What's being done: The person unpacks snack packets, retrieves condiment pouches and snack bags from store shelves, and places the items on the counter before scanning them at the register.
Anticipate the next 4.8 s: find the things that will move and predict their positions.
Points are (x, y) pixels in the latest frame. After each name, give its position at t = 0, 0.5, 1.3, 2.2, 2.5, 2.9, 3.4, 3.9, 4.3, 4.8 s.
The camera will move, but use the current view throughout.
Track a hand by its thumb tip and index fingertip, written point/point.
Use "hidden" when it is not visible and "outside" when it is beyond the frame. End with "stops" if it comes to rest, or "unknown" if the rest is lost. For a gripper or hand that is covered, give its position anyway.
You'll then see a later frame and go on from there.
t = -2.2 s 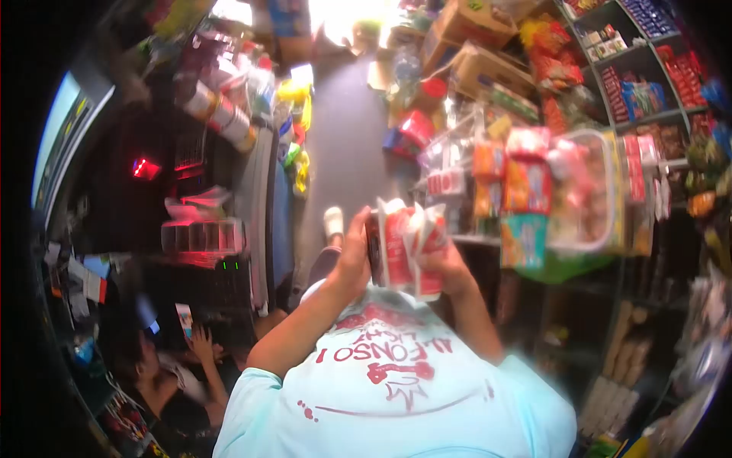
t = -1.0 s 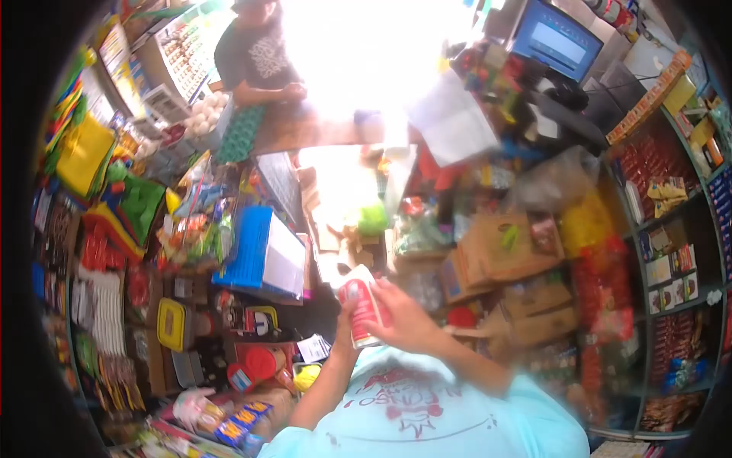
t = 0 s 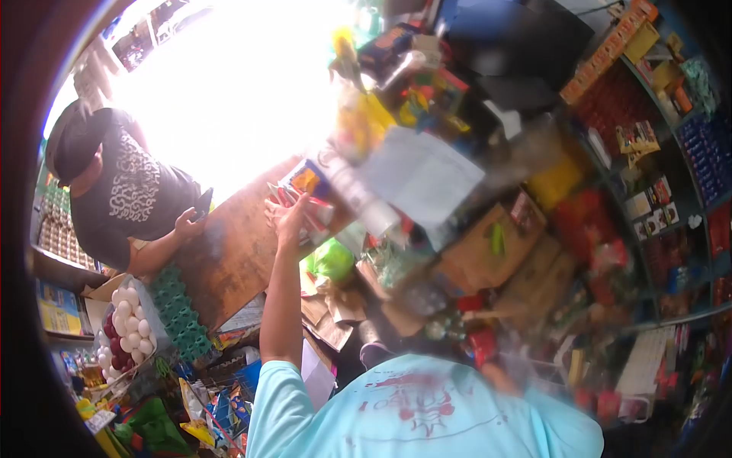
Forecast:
red and white condiment pouches: (304, 212) (294, 221) hidden hidden hidden hidden hidden hidden hidden (289, 222)
light blue snack bags: hidden hidden hidden hidden hidden hidden (635, 314) (600, 322) (579, 327) (529, 326)
light blue snack bag: hidden hidden hidden hidden hidden hidden hidden (612, 321) (588, 327) (572, 328)
left hand: (303, 196)/(264, 201) (353, 258)/(361, 220) (610, 316)/(613, 306) (655, 273)/(666, 265) (652, 269)/(657, 261) (655, 271)/(665, 263) (657, 273)/(667, 266) (605, 323)/(600, 316) (579, 338)/(576, 333) (532, 335)/(526, 324)
right hand: (469, 358)/(471, 356) (482, 356)/(481, 358) (536, 331)/(532, 330) (641, 292)/(645, 294) (642, 291)/(647, 292) (646, 295)/(653, 297) (638, 314)/(632, 322) (610, 325)/(610, 324) (580, 323)/(588, 317) (571, 321)/(574, 309)

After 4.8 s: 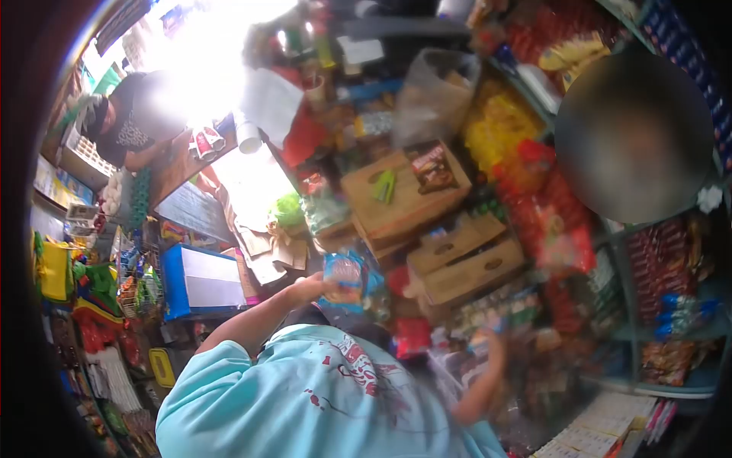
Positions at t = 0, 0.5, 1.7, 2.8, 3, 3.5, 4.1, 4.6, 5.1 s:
light blue snack bags: (349, 278) (237, 206) (195, 195) (236, 168) (220, 171) (201, 193) (171, 154) stops
light blue snack bag: (485, 341) (264, 209) (206, 190) hidden hidden hidden hidden hidden hidden
left hand: (343, 289)/(353, 279) (223, 212)/(241, 206) (183, 200)/(199, 194) (220, 151)/(218, 158) (205, 163)/(220, 160) (194, 190)/(207, 184) (169, 148)/(155, 147) (182, 148)/(166, 141) (179, 158)/(163, 145)
right hand: (483, 330)/(499, 318) (258, 216)/(270, 196) (200, 195)/(218, 185) (252, 157)/(252, 159) (232, 155)/(237, 152) (193, 185)/(210, 175) (229, 182)/(243, 175) (339, 242)/(348, 242) (324, 237)/(333, 234)

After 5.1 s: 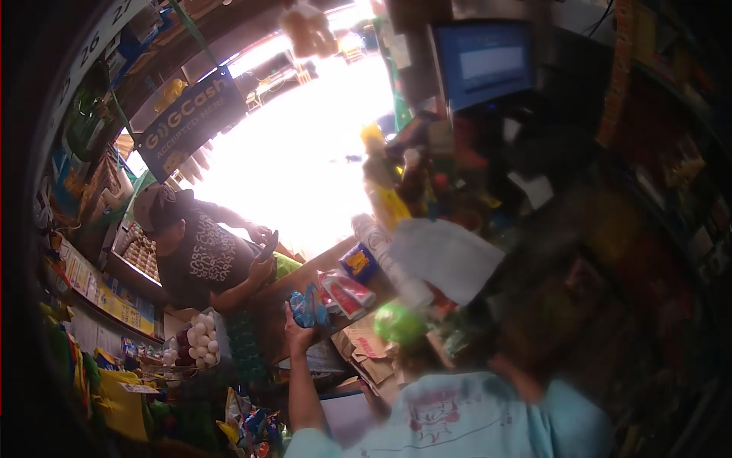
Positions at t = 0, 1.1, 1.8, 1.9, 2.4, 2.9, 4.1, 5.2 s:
left hand: (322, 322)/(287, 302) (322, 325)/(295, 318) (318, 314)/(296, 310) (317, 312)/(295, 309) (317, 316)/(294, 312) (323, 327)/(302, 323) (319, 326)/(296, 323) (553, 182)/(550, 157)
right hand: (484, 363)/(489, 357) (467, 364)/(475, 363) (450, 333)/(456, 334) (446, 329)/(451, 330) (442, 334)/(447, 335) (468, 362)/(470, 363) (377, 286)/(366, 261) (559, 163)/(565, 152)

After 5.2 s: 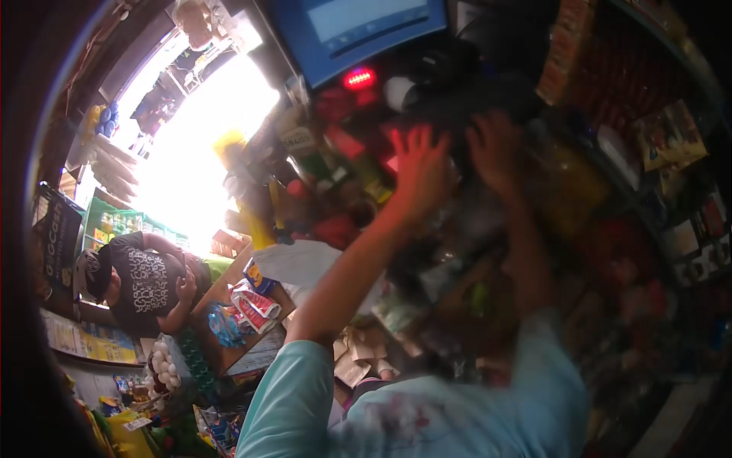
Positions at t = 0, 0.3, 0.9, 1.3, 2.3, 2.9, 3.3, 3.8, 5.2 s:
red and white condiment pouch: hidden hidden hidden hidden (253, 326) (390, 168) (390, 155) (403, 158) (318, 383)
left hand: (454, 167)/(446, 131) (453, 163)/(443, 127) (443, 257)/(446, 234) (276, 340)/(269, 334) (202, 289)/(220, 283) (334, 274)/(358, 272) (347, 196)/(384, 199) (364, 150)/(380, 137) (308, 369)/(314, 368)
right hand: (471, 133)/(480, 115) (457, 125)/(464, 107) (478, 105)/(493, 90) (374, 306)/(375, 307) (249, 324)/(251, 307) (389, 153)/(387, 161) (388, 131)/(390, 146) (440, 108)/(432, 113) (389, 136)/(405, 118)

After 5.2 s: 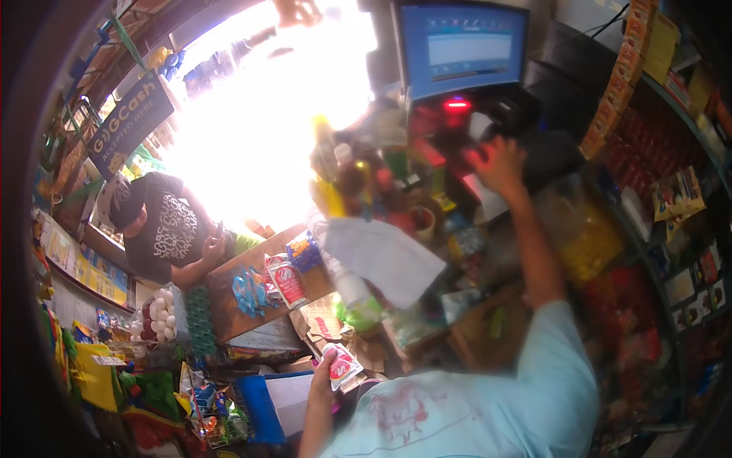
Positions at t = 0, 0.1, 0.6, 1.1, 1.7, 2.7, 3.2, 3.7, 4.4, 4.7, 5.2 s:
red and white condiment pouch: (341, 365) (342, 365) (330, 370) (306, 342) (284, 273) (295, 274) stops
light blue snack bag: hidden hidden hidden hidden hidden (242, 288) (262, 276) (411, 216) (400, 276) (404, 341) (322, 397)
left hand: (332, 351)/(337, 352) (333, 352)/(338, 352) (321, 356)/(328, 356) (303, 336)/(303, 330) (279, 281)/(265, 268) (247, 293)/(244, 290) (236, 295)/(233, 296) (327, 311)/(326, 296) (414, 300)/(373, 264) (403, 355)/(393, 333) (328, 402)/(315, 398)
right hand: (474, 156)/(486, 146) (478, 151)/(488, 141) (531, 138)/(545, 134) (523, 164)/(526, 158) (482, 218)/(486, 213) (471, 181)/(472, 183) (288, 294)/(295, 262) (435, 237)/(411, 220) (417, 266)/(400, 250) (482, 173)/(490, 155) (482, 163)/(496, 150)

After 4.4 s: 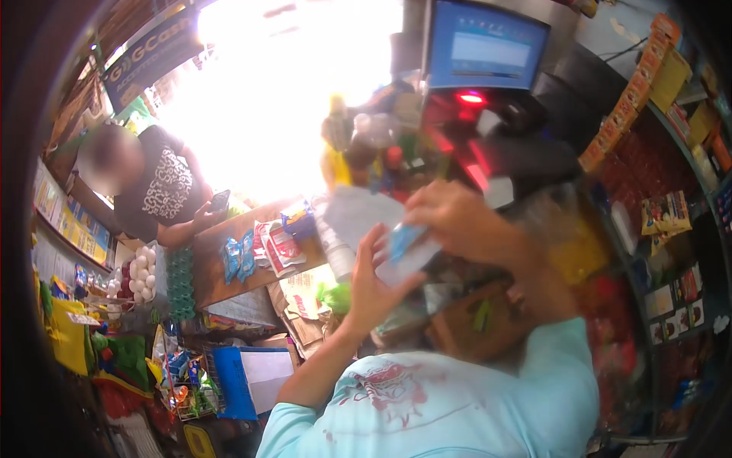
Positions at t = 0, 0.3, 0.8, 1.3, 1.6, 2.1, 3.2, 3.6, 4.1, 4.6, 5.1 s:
light blue snack bag: (406, 244) (395, 317) (299, 374) (296, 382) (246, 307) (234, 257) stops
strip of dark blue and yellow packets: (299, 221) (299, 221) (299, 221) (299, 221) (299, 221) (299, 221) (287, 182) (421, 230) (482, 208) (506, 169) (488, 174)
left hand: (418, 269)/(383, 228) (394, 330)/(386, 307) (305, 379)/(291, 374) (300, 386)/(286, 378) (246, 314)/(241, 307) (227, 256)/(219, 269) (283, 244)/(303, 239) (390, 184)/(416, 182) (491, 173)/(493, 168) (508, 184)/(517, 161) (487, 144)/(490, 142)
right hand: (428, 233)/(414, 215) (488, 164)/(497, 149) (488, 155)/(501, 146) (533, 145)/(547, 144) (530, 144)/(541, 137) (422, 189)/(424, 178) (314, 169)/(309, 159) (465, 284)/(452, 269) (494, 276)/(486, 260) (519, 221)/(526, 208) (508, 157)/(500, 157)

